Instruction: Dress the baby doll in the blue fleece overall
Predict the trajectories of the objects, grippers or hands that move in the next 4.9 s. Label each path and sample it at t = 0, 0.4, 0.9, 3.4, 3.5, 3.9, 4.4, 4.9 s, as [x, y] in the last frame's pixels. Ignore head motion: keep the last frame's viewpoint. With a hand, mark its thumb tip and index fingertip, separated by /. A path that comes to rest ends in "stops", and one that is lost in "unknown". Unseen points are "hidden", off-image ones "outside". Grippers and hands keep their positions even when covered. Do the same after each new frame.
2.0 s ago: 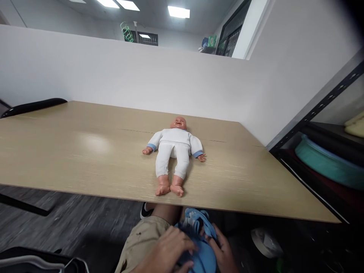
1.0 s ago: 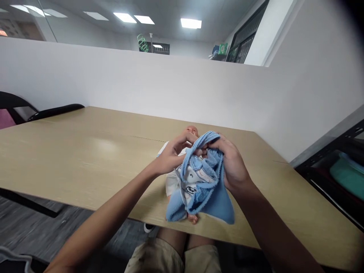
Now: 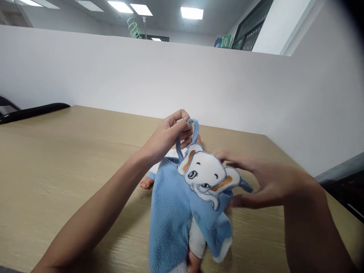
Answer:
blue fleece overall: [191, 203] [200, 191] [207, 193] [206, 195] [212, 219] [192, 254] [184, 241] [184, 212]
left hand: [194, 126]/[184, 127] [186, 139]/[197, 134] [200, 168]/[208, 158] [179, 228]/[189, 206] [186, 242]/[195, 226] outside/[184, 257] [170, 237]/[168, 221] [169, 212]/[169, 198]

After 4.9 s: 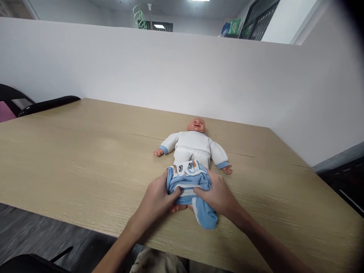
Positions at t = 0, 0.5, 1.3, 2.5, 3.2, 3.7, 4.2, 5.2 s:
blue fleece overall: [191, 188] [183, 204] [189, 188] [205, 196] [213, 192] [212, 193] [211, 192] [208, 206]
left hand: [178, 187]/[177, 177] [172, 205]/[172, 197] [174, 184]/[177, 175] [202, 187]/[198, 179] [208, 188]/[211, 180] [203, 203]/[209, 196] [197, 203]/[202, 198] [206, 204]/[211, 189]
right hand: [198, 188]/[194, 178] [187, 206]/[183, 196] [189, 200]/[191, 188] [212, 183]/[208, 180] [227, 171]/[217, 173] [229, 179]/[219, 180] [230, 193]/[217, 188] [209, 218]/[214, 208]

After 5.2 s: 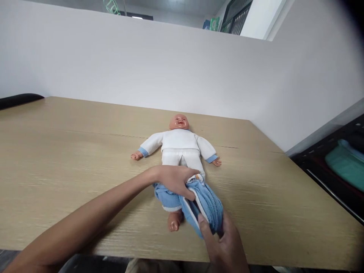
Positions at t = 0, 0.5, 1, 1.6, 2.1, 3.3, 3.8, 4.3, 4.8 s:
blue fleece overall: [197, 202] [195, 206] [194, 192] [191, 192] [188, 190] [179, 177] [179, 170] [179, 169] [178, 166]
left hand: [194, 200]/[199, 184] [189, 207]/[197, 182] [192, 204]/[196, 179] [182, 201]/[194, 176] [186, 207]/[184, 191] [163, 158]/[160, 162] [166, 149]/[161, 154] [157, 157]/[158, 157] [157, 148]/[158, 151]
right hand: [199, 214]/[204, 203] [206, 218]/[208, 207] [212, 196]/[204, 193] [199, 211]/[207, 188] [206, 205]/[203, 182] [200, 165]/[199, 168] [193, 153]/[193, 158] [197, 171]/[193, 159] [198, 158]/[194, 152]

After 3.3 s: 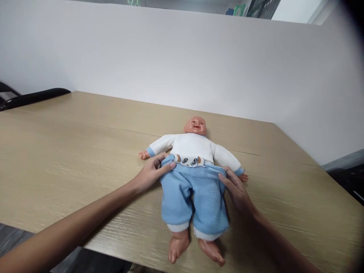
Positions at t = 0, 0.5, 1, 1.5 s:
blue fleece overall: [193, 184] [192, 175] [192, 173] [191, 170]
left hand: [177, 162]/[173, 165] [180, 151]/[174, 156] [170, 159]/[171, 159] [170, 150]/[171, 152]
right hand: [218, 174]/[215, 176] [209, 158]/[208, 163] [212, 178]/[208, 164] [214, 163]/[209, 156]

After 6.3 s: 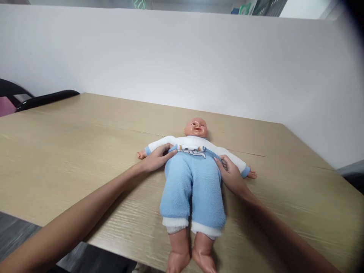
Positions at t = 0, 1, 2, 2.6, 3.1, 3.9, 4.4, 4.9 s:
left hand: [179, 149]/[176, 154] [173, 140]/[173, 144] [170, 146]/[170, 146] [164, 138]/[164, 143] [168, 139]/[167, 143] unknown
right hand: [215, 157]/[218, 163] [222, 150]/[220, 155] [173, 134]/[168, 131] [174, 138]/[176, 142] [179, 136]/[185, 139] [181, 134]/[187, 138] [184, 133]/[189, 137] [185, 131]/[192, 135]

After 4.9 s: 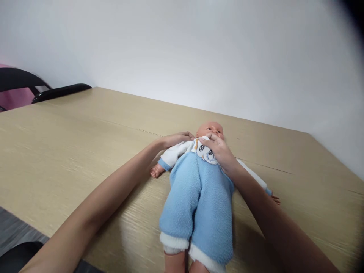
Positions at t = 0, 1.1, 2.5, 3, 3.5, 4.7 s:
left hand: [197, 143]/[196, 142] [239, 163]/[234, 160] [232, 155]/[228, 153] [222, 147]/[226, 144] [224, 150]/[225, 145] [182, 156]/[180, 160]
right hand: [197, 138]/[204, 142] [263, 190]/[272, 178] unknown

